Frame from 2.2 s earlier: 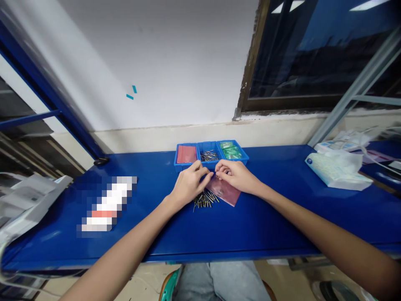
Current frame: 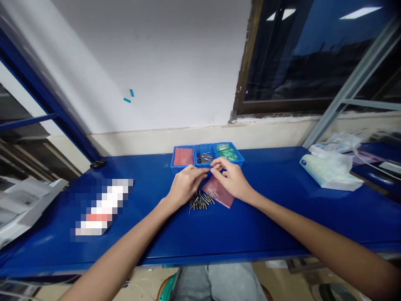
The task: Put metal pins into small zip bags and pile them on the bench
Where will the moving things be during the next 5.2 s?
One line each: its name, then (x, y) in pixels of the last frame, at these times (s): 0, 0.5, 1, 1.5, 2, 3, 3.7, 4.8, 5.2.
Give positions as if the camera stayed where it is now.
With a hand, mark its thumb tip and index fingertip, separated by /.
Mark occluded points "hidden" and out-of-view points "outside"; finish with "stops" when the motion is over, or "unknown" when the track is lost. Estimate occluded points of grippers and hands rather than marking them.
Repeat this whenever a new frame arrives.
small metal pin: hidden hidden hidden hidden hidden hidden (190, 187) (205, 177) (204, 179)
left hand: (205, 175)/(209, 171) (208, 172)/(205, 172) (199, 171)/(203, 168) (195, 178)/(204, 178) (201, 198)/(199, 185) (194, 198)/(195, 190) (192, 192)/(188, 188) (205, 181)/(207, 171) (205, 179)/(205, 173)
right hand: (212, 170)/(210, 168) (211, 172)/(208, 175) (210, 168)/(208, 169) (208, 183)/(211, 189) (206, 185)/(212, 190) (206, 186)/(212, 190) (206, 185)/(212, 190) (208, 175)/(210, 180) (205, 183)/(209, 187)

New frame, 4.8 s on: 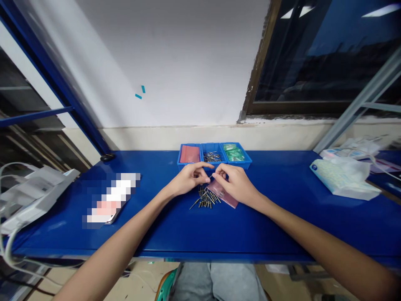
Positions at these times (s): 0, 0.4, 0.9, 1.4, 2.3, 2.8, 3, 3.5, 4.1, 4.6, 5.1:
small metal pin: (211, 176) (210, 178) (211, 173) (210, 174) (213, 173) (214, 163) (214, 155) hidden hidden hidden hidden
left hand: (211, 180)/(213, 170) (212, 178)/(212, 172) (211, 175)/(210, 175) (210, 175)/(216, 165) (212, 175)/(215, 174) (207, 168)/(208, 164) (201, 168)/(206, 167) (202, 176)/(206, 176) (201, 189)/(205, 184) (201, 195)/(206, 186) (200, 194)/(205, 185)
right hand: (215, 174)/(217, 179) (211, 182)/(215, 186) (216, 174)/(217, 179) (212, 176)/(215, 179) (214, 175)/(215, 178) (220, 164)/(218, 167) (219, 155)/(218, 157) (216, 182)/(215, 186) (216, 188)/(216, 187) (220, 185)/(216, 181) (215, 184)/(213, 184)

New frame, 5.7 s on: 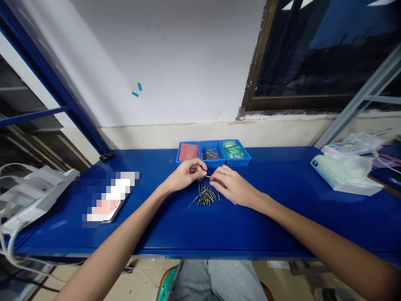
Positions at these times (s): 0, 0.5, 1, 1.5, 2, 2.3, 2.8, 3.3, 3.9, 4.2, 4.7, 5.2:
small metal pin: (207, 176) (210, 175) (217, 169) (218, 170) (217, 172) (216, 168) (217, 171) (218, 167) hidden hidden hidden hidden
small metal pin: (193, 202) (193, 202) (193, 202) (193, 202) (193, 202) (193, 202) (193, 202) (193, 202) (193, 202) (193, 202) (192, 202) (208, 179)
left hand: (207, 174)/(206, 171) (213, 169)/(212, 172) (217, 169)/(218, 168) (219, 170)/(215, 167) (215, 173)/(216, 173) (215, 169)/(219, 161) (216, 172)/(218, 172) (216, 167)/(217, 164) (204, 180)/(205, 177) (201, 200)/(197, 186) (192, 205)/(190, 201) (201, 183)/(202, 184)
right hand: (212, 182)/(211, 184) (213, 181)/(213, 184) (219, 169)/(223, 179) (219, 170)/(217, 175) (220, 171)/(220, 177) (219, 169)/(217, 172) (221, 171)/(219, 175) (221, 167)/(219, 169) (217, 174)/(215, 176) (213, 183)/(212, 185) (212, 185)/(210, 184) (212, 182)/(209, 181)

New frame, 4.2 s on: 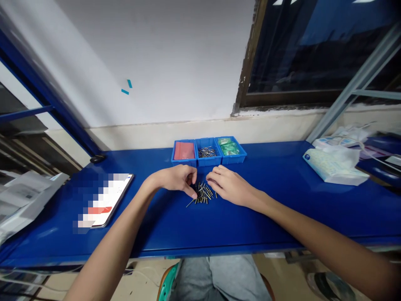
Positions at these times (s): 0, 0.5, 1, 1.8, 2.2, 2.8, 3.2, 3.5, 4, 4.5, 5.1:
small metal pin: (190, 202) (189, 201) (205, 177) (211, 167) (212, 167) (213, 167) (212, 168) (212, 164) stops
left hand: (198, 198)/(194, 184) (189, 204)/(188, 199) (198, 181)/(199, 182) (210, 167)/(211, 164) (210, 167)/(211, 166) (211, 166)/(214, 163) (211, 168)/(212, 167) (211, 166)/(213, 158) (213, 165)/(213, 164) (215, 169)/(217, 163) (210, 162)/(210, 162)
right hand: (210, 181)/(209, 183) (209, 183)/(207, 182) (209, 180)/(206, 179) (214, 169)/(215, 177) (215, 167)/(212, 171) (215, 169)/(214, 175) (216, 167)/(215, 171) (214, 169)/(213, 167) (217, 166)/(216, 169) stops

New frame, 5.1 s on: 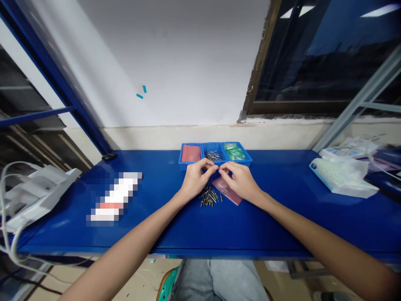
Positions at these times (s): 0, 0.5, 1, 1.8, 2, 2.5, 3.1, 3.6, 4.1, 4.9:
small metal pin: hidden hidden hidden (196, 185) (192, 187) (196, 184) (213, 175) (215, 174) (215, 172) (215, 168)
left hand: (217, 166)/(216, 166) (203, 167)/(209, 158) (202, 191)/(206, 189) (199, 182)/(198, 184) (197, 185)/(198, 183) (195, 185)/(197, 185) (216, 171)/(215, 169) (213, 171)/(215, 170) (211, 172)/(215, 170) (216, 168)/(214, 167)
right hand: (222, 170)/(220, 173) (221, 168)/(219, 171) (215, 180)/(217, 186) (215, 181)/(215, 186) (215, 181)/(215, 186) (215, 181)/(216, 186) (217, 177)/(219, 183) (219, 176)/(219, 181) (220, 175)/(219, 181) (219, 170)/(217, 172)

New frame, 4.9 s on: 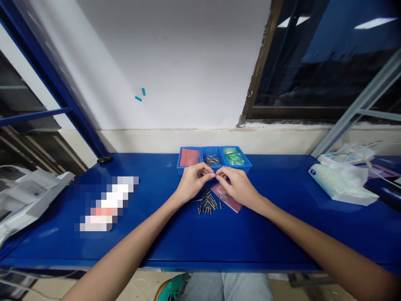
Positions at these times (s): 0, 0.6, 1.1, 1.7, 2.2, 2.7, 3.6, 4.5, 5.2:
small metal pin: (221, 204) (221, 204) (217, 204) (219, 204) (220, 201) (215, 186) (218, 179) stops
left hand: (216, 174)/(214, 173) (207, 173)/(212, 171) (208, 174)/(211, 173) (211, 176)/(212, 176) (213, 177)/(213, 178) (213, 179)/(213, 180) (216, 181)/(219, 178) (220, 176)/(223, 176) (216, 179)/(220, 176)
right hand: (219, 176)/(217, 178) (218, 185)/(219, 189) (217, 206)/(219, 199) (221, 209)/(221, 204) (223, 206)/(222, 205) (222, 195)/(220, 196) (223, 181)/(222, 186) (217, 183)/(217, 187) (220, 178)/(221, 185)

